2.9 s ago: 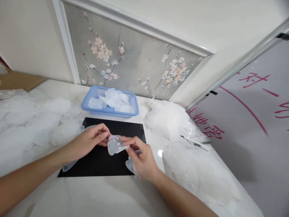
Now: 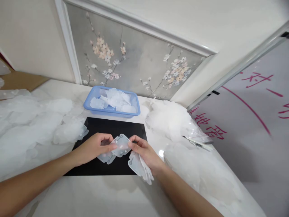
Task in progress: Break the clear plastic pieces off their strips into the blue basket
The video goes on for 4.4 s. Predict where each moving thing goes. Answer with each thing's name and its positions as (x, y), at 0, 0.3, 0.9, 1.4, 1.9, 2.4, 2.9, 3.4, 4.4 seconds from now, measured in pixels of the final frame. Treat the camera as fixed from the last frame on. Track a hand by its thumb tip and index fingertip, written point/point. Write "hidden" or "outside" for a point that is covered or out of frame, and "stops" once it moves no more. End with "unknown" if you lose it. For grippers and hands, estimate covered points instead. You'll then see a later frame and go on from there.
stack of clear plastic pieces: (141, 167) (140, 167) (141, 165) (141, 165) (141, 165) (141, 164) (141, 164) (124, 114) hidden
clear plastic piece: (121, 145) (119, 146) (123, 138) (123, 138) (123, 140) (126, 137) (126, 137) (109, 101) hidden
clear plastic piece: (107, 157) (105, 154) (109, 153) (109, 153) (107, 153) (104, 160) (105, 160) (100, 156) (118, 141)
left hand: (119, 146)/(113, 149) (117, 136)/(109, 147) (118, 140)/(111, 147) (118, 141)/(109, 147) (117, 136)/(110, 145) (118, 145)/(114, 151) (118, 146)/(118, 146) (114, 144)/(117, 139) (117, 139)/(119, 142)
right hand: (128, 141)/(131, 145) (127, 142)/(129, 147) (129, 142)/(132, 143) (128, 143)/(131, 143) (129, 142)/(133, 143) (130, 141)/(135, 141) (130, 141)/(135, 141) (115, 100)/(115, 101) (122, 148)/(130, 146)

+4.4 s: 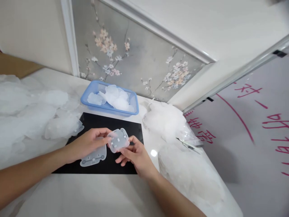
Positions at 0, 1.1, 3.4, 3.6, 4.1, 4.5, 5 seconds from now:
clear plastic piece: (118, 140) (121, 127) (121, 136) (123, 134) (123, 153) hidden hidden
clear plastic piece: (93, 156) (106, 149) hidden hidden hidden hidden hidden
bunch of clear plastic pieces: (63, 125) (63, 125) (84, 139) (95, 143) (102, 144) (103, 142) (99, 141)
left hand: (114, 137)/(115, 140) (111, 137)/(114, 134) (94, 140)/(96, 134) (108, 143)/(108, 131) (112, 128)/(114, 130) (106, 139)/(113, 125) (109, 134)/(111, 127)
right hand: (119, 147)/(127, 146) (127, 123)/(133, 126) (136, 127)/(127, 128) (134, 130)/(129, 127) (110, 157)/(109, 141) (128, 134)/(126, 139) (133, 132)/(129, 130)

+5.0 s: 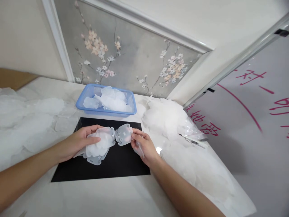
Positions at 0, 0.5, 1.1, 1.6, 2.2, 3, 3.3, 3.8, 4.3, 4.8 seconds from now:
bunch of clear plastic pieces: (98, 145) (96, 146) (98, 147) (97, 153) (98, 150) (98, 153) (100, 152) (100, 151) (92, 143) (92, 143)
clear plastic piece: (124, 134) (125, 135) (142, 147) hidden hidden hidden hidden hidden hidden hidden
stack of clear plastic pieces: (140, 151) (138, 149) (142, 149) (129, 155) (136, 151) (135, 153) (134, 153) (128, 164) (140, 156) (140, 155)
clear plastic piece: hidden hidden hidden hidden hidden hidden (114, 147) (111, 143) (120, 140) (120, 139)
left hand: (106, 138)/(109, 130) (105, 134)/(110, 128) (106, 136)/(110, 131) (106, 135)/(111, 134) (104, 143)/(108, 129) (107, 134)/(103, 136) (108, 144)/(107, 130) (108, 143)/(108, 129) (103, 129)/(101, 123) (102, 127)/(100, 129)
right hand: (131, 133)/(127, 132) (132, 135)/(127, 133) (136, 132)/(140, 142) (124, 137)/(121, 139) (129, 133)/(126, 132) (111, 152)/(106, 144) (126, 133)/(121, 131) (115, 151)/(110, 145) (127, 136)/(127, 137) (127, 136)/(129, 138)

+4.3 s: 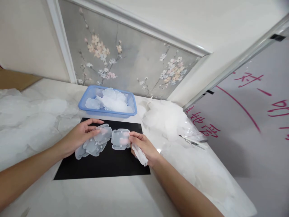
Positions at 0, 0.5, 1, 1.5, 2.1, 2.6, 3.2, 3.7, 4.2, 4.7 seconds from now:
bunch of clear plastic pieces: (94, 142) (94, 141) (97, 147) (93, 156) (91, 154) (90, 154) (96, 154) (93, 155) (95, 153) (102, 139)
stack of clear plastic pieces: (140, 155) (140, 155) (131, 159) (128, 160) (137, 156) (148, 145) (128, 168) (132, 158) (132, 161) (138, 156)
clear plastic piece: (103, 134) (103, 133) (106, 139) (115, 137) (119, 138) (133, 132) hidden hidden hidden hidden
clear plastic piece: hidden hidden hidden hidden hidden hidden (109, 146) (117, 138) (117, 142) (126, 133)
left hand: (104, 129)/(103, 124) (104, 127)/(102, 129) (104, 128)/(103, 134) (107, 141)/(107, 134) (101, 142)/(106, 138) (91, 154)/(95, 137) (111, 142)/(111, 144) (106, 148)/(112, 140) (106, 145)/(111, 137) (106, 135)/(108, 127)
right hand: (128, 136)/(128, 137) (128, 136)/(129, 138) (119, 145)/(133, 149) (121, 139)/(124, 141) (126, 136)/(129, 136) (141, 126)/(144, 129) (115, 149)/(118, 138) (125, 137)/(124, 132) (125, 140)/(121, 137) (128, 135)/(135, 140)

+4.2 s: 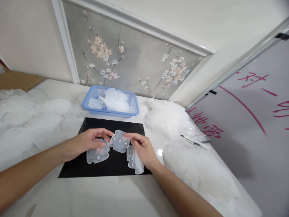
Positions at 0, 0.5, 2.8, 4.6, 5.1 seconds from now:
bunch of clear plastic pieces: (98, 152) (105, 138) hidden hidden hidden
stack of clear plastic pieces: (135, 160) (141, 155) (136, 167) hidden hidden
clear plastic piece: (120, 141) (128, 133) hidden hidden hidden
clear plastic piece: hidden hidden hidden (82, 142) (111, 140)
clear plastic piece: hidden hidden (116, 143) (94, 154) (94, 154)
left hand: (109, 144)/(114, 137) (109, 134)/(110, 127) (62, 117)/(72, 121) (56, 145)/(66, 137) (98, 142)/(99, 130)
right hand: (128, 139)/(123, 136) (131, 134)/(137, 140) (122, 147)/(122, 143) (80, 152)/(79, 139) (114, 135)/(117, 129)

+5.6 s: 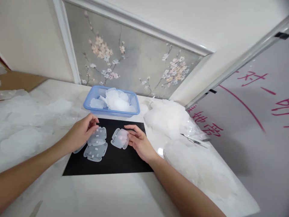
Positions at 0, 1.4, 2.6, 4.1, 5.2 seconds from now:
clear plastic piece: (120, 139) (125, 132) (124, 134) (124, 133) (108, 145)
clear plastic piece: (97, 136) (107, 136) (106, 131) (106, 140) (96, 127)
left hand: (99, 126)/(96, 126) (102, 141)/(110, 124) (104, 131)/(108, 122) (107, 134)/(110, 126) (94, 119)/(101, 120)
right hand: (127, 134)/(125, 129) (131, 135)/(131, 125) (128, 138)/(128, 127) (129, 130)/(125, 130) (119, 142)/(118, 137)

